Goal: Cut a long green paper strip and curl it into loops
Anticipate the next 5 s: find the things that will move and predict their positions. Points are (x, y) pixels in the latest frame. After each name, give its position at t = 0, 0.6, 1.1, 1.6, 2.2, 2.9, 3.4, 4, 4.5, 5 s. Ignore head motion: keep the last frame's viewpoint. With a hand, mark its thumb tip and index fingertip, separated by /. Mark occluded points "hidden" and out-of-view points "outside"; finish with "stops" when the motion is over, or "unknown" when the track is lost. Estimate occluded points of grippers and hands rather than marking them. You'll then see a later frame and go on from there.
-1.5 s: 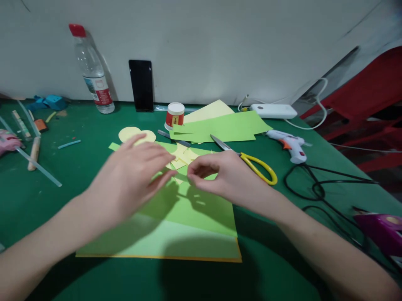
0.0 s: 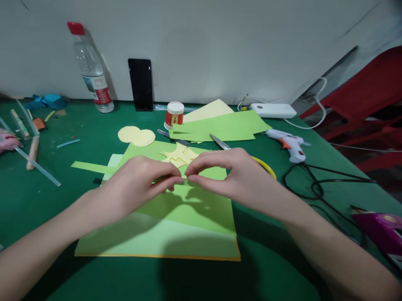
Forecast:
long green paper strip: (132, 174) (151, 183) (155, 185) (152, 171) (150, 182) (141, 175) (150, 147) (172, 170) (169, 188) (189, 148)
left hand: (181, 180)/(178, 188) (170, 180)/(167, 189) (167, 183)/(169, 190) (142, 178)/(142, 183) (171, 186)/(171, 195) (178, 186)/(176, 190) (147, 145)/(142, 156) (188, 175)/(184, 182) (187, 182)/(176, 198) (123, 170)/(112, 175)
right hand: (190, 180)/(186, 185) (197, 168)/(191, 169) (191, 180)/(184, 185) (204, 147)/(197, 144) (180, 186)/(178, 189) (186, 187)/(184, 193) (208, 164)/(212, 171) (182, 169)/(178, 164) (202, 150)/(201, 158) (235, 126)/(245, 135)

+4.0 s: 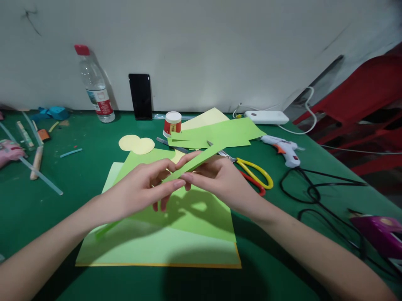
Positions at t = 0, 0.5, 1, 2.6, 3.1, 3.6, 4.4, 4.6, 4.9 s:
long green paper strip: (171, 178) (168, 194) (186, 156) (201, 127) (175, 133) (207, 130) (131, 164) (135, 169) (138, 167)
left hand: (185, 182)/(182, 189) (184, 189)/(175, 204) (125, 178)/(114, 183) unknown
right hand: (179, 176)/(175, 172) (197, 159)/(197, 166) (228, 135)/(238, 144) (293, 94)/(302, 95) (265, 106)/(272, 106) (257, 122)/(257, 130) (226, 178)/(220, 176) (247, 175)/(239, 162) (251, 179)/(243, 160)

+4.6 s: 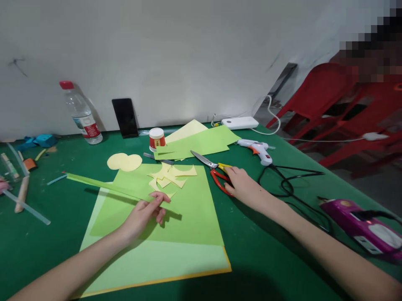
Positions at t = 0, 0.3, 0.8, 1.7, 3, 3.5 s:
long green paper strip: (119, 190) (123, 187) (97, 166) (109, 168) (119, 173) (131, 173)
scissors with red and yellow handles: (217, 168) (221, 173) (204, 179) (191, 207) stops
left hand: (164, 195)/(169, 204) (161, 195)/(167, 207) (116, 153)/(131, 156) (120, 155)/(136, 165) (143, 170)/(150, 179) (148, 175)/(150, 180)
right hand: (225, 181)/(218, 169) (230, 183)/(221, 166) (202, 205)/(184, 196) (200, 225)/(169, 224) (198, 222)/(171, 219) (196, 217)/(183, 241)

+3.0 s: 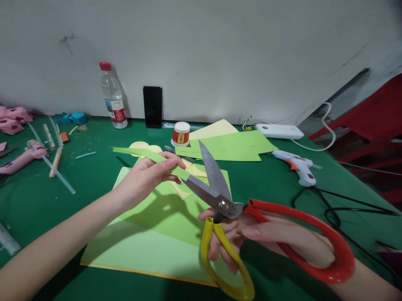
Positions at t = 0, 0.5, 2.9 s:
long green paper strip: (154, 156) (165, 159) (170, 164)
left hand: (179, 158)/(185, 170) (183, 165)/(185, 171) (190, 188)/(198, 175)
right hand: (237, 231)/(198, 218) (236, 225)/(213, 246) unknown

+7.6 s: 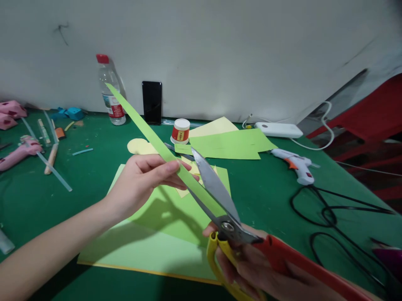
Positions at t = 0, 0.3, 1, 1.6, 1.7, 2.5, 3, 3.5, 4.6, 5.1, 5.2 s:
long green paper strip: (165, 152) (165, 154) (153, 148) (164, 141) (164, 140) (148, 139) (132, 123) (123, 155) (194, 180) (196, 186) (193, 197)
scissors with red and yellow handles: (232, 231) (234, 231) (231, 230) hidden hidden hidden (235, 179) (234, 175) (243, 177) stops
left hand: (185, 165)/(189, 172) (187, 172)/(187, 181) (188, 181)/(191, 155) (202, 199)/(205, 185) (201, 196)/(204, 181) (173, 153)/(170, 164) (155, 135)/(158, 142) (186, 169)/(181, 166) (192, 182)/(194, 193) (206, 194)/(205, 195) (207, 193)/(209, 195)
right hand: (234, 258)/(201, 242) (232, 259)/(203, 236) (229, 263)/(194, 236) unknown

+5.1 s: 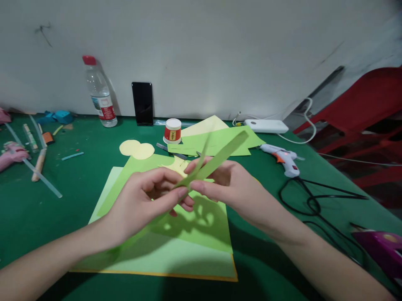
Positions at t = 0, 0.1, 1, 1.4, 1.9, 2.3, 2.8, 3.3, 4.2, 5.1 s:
long green paper strip: (182, 186) (179, 197) (201, 214) (201, 219) (199, 209) (203, 215) (195, 203) (199, 208) (196, 211) (193, 210)
left hand: (191, 192)/(191, 194) (192, 191)/(194, 193) (194, 202)/(189, 226) (192, 203)/(191, 233) (191, 204)/(190, 226) (190, 199)/(187, 227) (191, 200)/(192, 223) (193, 199)/(183, 215) (188, 193)/(184, 217) (185, 189)/(177, 211)
right hand: (185, 189)/(182, 182) (190, 185)/(186, 181) (188, 182)/(211, 204) (191, 183)/(209, 208) (190, 190)/(214, 213) (194, 183)/(211, 207) (193, 185)/(213, 208) (190, 176)/(208, 196) (191, 176)/(202, 196) (185, 182)/(193, 196)

